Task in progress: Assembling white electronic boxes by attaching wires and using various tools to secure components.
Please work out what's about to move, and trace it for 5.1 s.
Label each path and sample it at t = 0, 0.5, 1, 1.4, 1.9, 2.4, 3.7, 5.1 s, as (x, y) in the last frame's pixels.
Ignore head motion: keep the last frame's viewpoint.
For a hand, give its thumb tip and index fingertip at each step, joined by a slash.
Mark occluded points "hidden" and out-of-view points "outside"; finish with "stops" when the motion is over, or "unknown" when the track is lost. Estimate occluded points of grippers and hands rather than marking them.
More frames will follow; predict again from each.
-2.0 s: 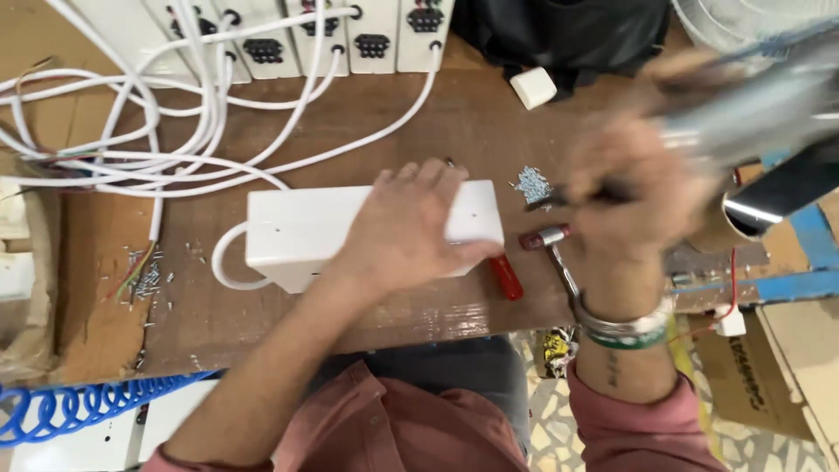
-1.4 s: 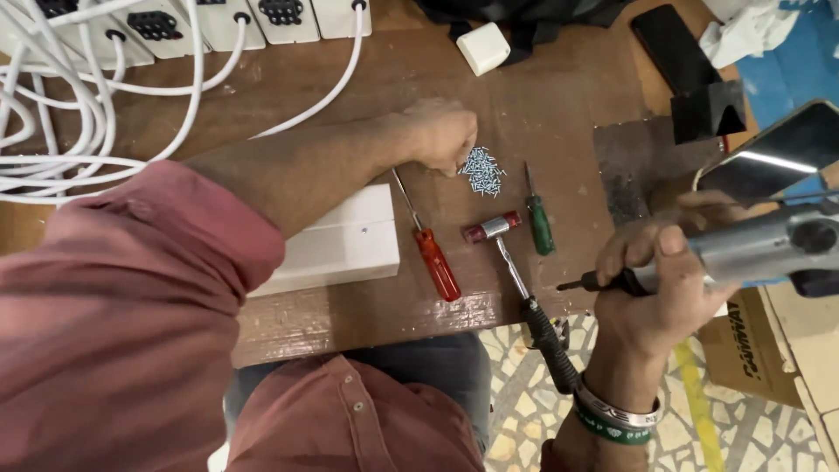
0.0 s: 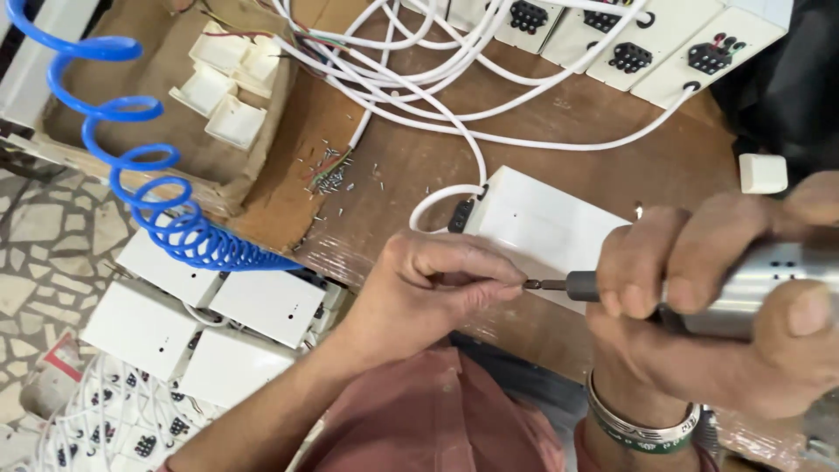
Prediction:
white metal electronic box: (570, 239) (570, 239) (588, 265) (592, 270) (584, 262) (581, 263) (578, 274) (581, 265)
silver pneumatic screwdriver: (741, 288) (760, 163) (696, 110) (657, 113) (669, 119) (655, 116) (578, 91) (563, 102)
small silver screw: (527, 285) (526, 233) (516, 219) (508, 226) (497, 220) (492, 222) hidden hidden
left hand: (506, 296)/(517, 284) (512, 240)/(509, 166) (494, 222)/(499, 156) (501, 175)/(510, 174) (478, 156)/(492, 188) (481, 155)/(492, 195) (488, 230)/(505, 207) (499, 230)/(498, 208)
right hand: (747, 313)/(751, 272) (644, 161)/(678, 85) (573, 132)/(594, 86) (535, 155)/(575, 77) (531, 169)/(552, 114) (514, 163)/(543, 100) (492, 154)/(501, 88) (486, 169)/(500, 148)

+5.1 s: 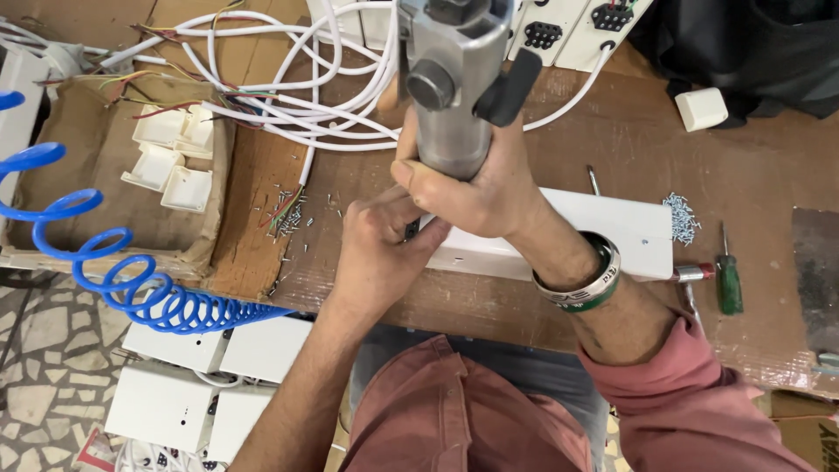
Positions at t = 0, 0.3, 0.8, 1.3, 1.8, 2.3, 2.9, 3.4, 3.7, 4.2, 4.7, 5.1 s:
white metal electronic box: (544, 236) (549, 240) (543, 242) (536, 237) (531, 235) (531, 233) (535, 236) (539, 240) (519, 237) (495, 260) (517, 332) (547, 256)
silver pneumatic screwdriver: (452, 92) (490, 95) (525, 93) (540, 89) (539, 75) (529, 80) (521, 71) (493, 79) (520, 74) (813, 236) (783, 310) (783, 310)
left hand: (448, 220)/(442, 201) (447, 225)/(447, 199) (438, 222)/(449, 198) (417, 182)/(433, 169) (416, 179)/(429, 168) (417, 178)/(432, 167) (416, 176)/(428, 163) (417, 173)/(430, 164) (401, 178)/(411, 160) (414, 259)/(384, 204) (413, 339)/(394, 276) (457, 307)/(426, 211)
right hand: (406, 167)/(411, 146) (424, 170)/(419, 126) (434, 163)/(448, 110) (452, 149)/(470, 79) (463, 134)/(477, 80) (449, 137)/(466, 76) (444, 136)/(453, 89) (432, 146)/(429, 97) (439, 125)/(448, 92) (778, 251)/(827, 236) (642, 322)/(601, 320) (576, 325)/(592, 275)

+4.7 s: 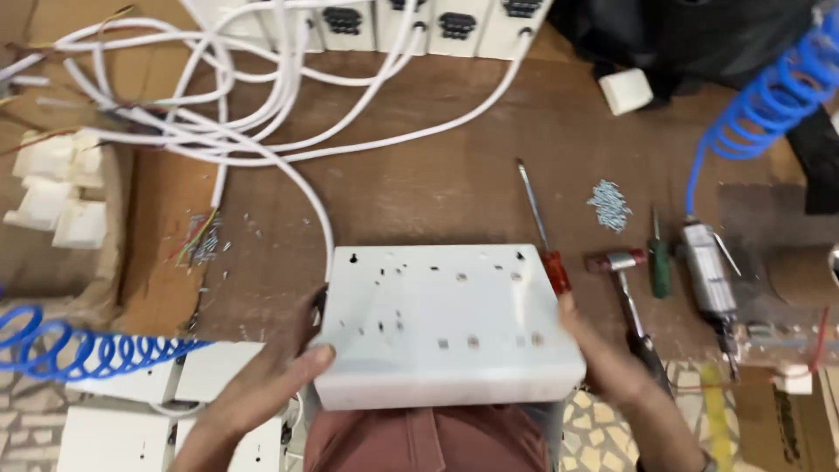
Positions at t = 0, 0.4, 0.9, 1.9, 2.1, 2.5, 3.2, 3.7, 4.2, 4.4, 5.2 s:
white metal electronic box: (448, 325) (465, 247) (448, 243) (417, 239) (418, 239) (421, 241) (435, 245) (429, 248) (430, 238) (423, 236) (413, 243)
red-faced mallet with black grip: (634, 321) (634, 321) (634, 321) (619, 327) (696, 274) (659, 207) (482, 102) (406, 182) (677, 184) (683, 213) (608, 301)
left hand: (336, 349)/(318, 284) (372, 312)/(335, 215) (392, 264)/(344, 184) (507, 287)/(459, 194) (513, 293)/(464, 202) (516, 293)/(465, 201) (508, 294)/(443, 208) (505, 298)/(441, 222) (508, 289)/(451, 203) (521, 289)/(474, 204) (520, 288)/(477, 196)
right hand: (568, 301)/(538, 299) (503, 312)/(517, 259) (598, 261)/(557, 203) (613, 346)/(630, 334) (681, 318)/(702, 293) (697, 250)/(689, 189) (538, 181)/(511, 103) (477, 234)/(434, 181) (665, 228)/(658, 196) (683, 234)/(692, 229) (610, 302)/(575, 335)

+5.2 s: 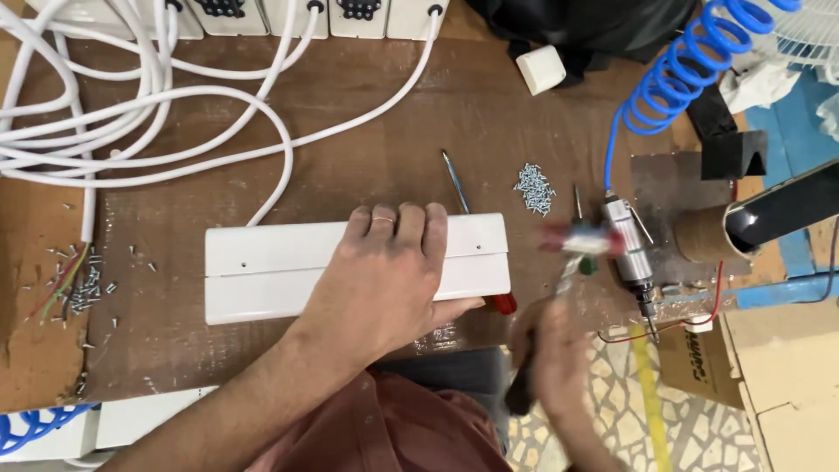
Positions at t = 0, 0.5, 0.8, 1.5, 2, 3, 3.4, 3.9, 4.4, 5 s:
white metal electronic box: (357, 267) (361, 268) (361, 268) (380, 270) (360, 266) (329, 271) (336, 271) (341, 268) (347, 261) (348, 257)
red-faced mallet with black grip: (557, 299) (539, 306) (559, 301) (97, 219) outside (579, 302) (540, 312) stops
left hand: (474, 304)/(421, 209) (476, 307)/(424, 212) (476, 307)/(422, 211) (449, 316)/(374, 228) (438, 312)/(356, 221) (456, 306)/(383, 224) (456, 312)/(398, 216) stops
right hand: (559, 301)/(528, 335) (536, 303)/(511, 333) (555, 296)/(522, 311) (324, 162)/(280, 108) (211, 224)/(191, 206) (567, 304)/(579, 286) (549, 218)/(552, 207) (547, 198)/(546, 189) (490, 250)/(486, 234) (490, 256)/(470, 243)

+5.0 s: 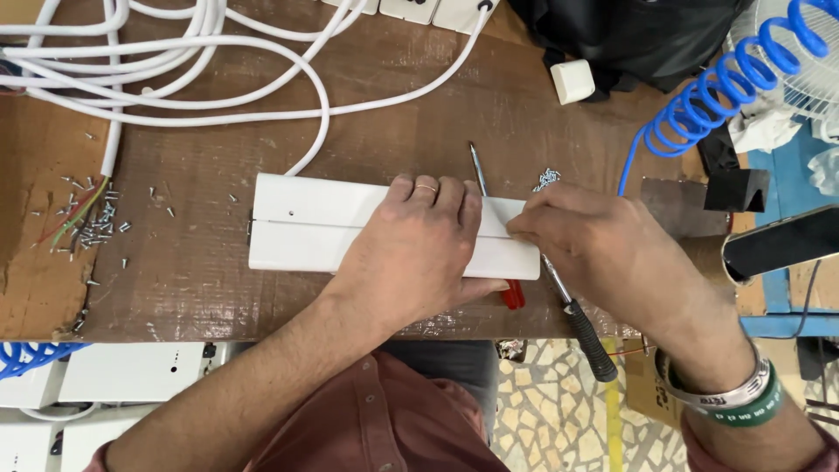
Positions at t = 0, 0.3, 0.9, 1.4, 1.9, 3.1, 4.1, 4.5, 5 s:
silver pneumatic screwdriver: hidden hidden hidden hidden hidden (786, 194) (703, 210) (666, 189) (652, 194)
right hand: (538, 245)/(520, 230) (532, 246)/(521, 225) (537, 245)/(527, 230) (528, 247)/(530, 211) (525, 238)/(535, 217) (705, 192)/(700, 137) (593, 248)/(598, 160) (574, 234)/(588, 161) (560, 235)/(569, 157)

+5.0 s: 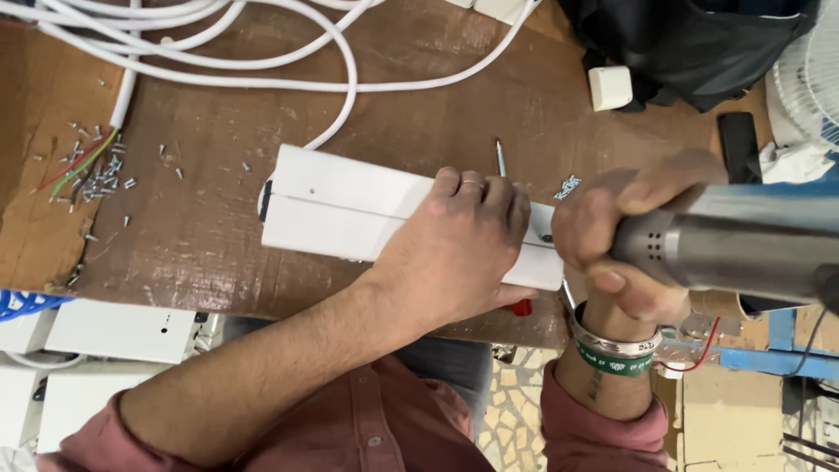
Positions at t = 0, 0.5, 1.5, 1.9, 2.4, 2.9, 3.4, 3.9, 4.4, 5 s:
white metal electronic box: (413, 220) (417, 218) (422, 213) (423, 224) (443, 228) stops
silver pneumatic screwdriver: (728, 246) (728, 243) (754, 227) (834, 320) (838, 436) (810, 398) outside (678, 360) (587, 354) (490, 192)
small silver screw: (544, 239) (545, 238) (555, 239) (584, 241) (627, 244) (627, 244) (627, 244) hidden hidden hidden
small silver screw: hidden hidden hidden hidden hidden hidden hidden (441, 349) (369, 343) (299, 269)
left hand: (522, 297)/(487, 205) (530, 297)/(496, 195) (533, 294)/(505, 195) (575, 268)/(535, 201) (557, 172)/(561, 174) (552, 188)/(551, 183) (673, 179)/(672, 168) (421, 354)/(438, 335) (349, 359)/(367, 334) (324, 263)/(256, 178)
right hand: (607, 270)/(642, 194) (616, 266)/(661, 198) (608, 245)/(673, 169) (828, 309)/(830, 250) (781, 412)/(795, 381) (735, 376)/(745, 344) (791, 407)/(795, 365) (736, 397)/(711, 336) (610, 434)/(601, 334) (417, 173)/(433, 69)

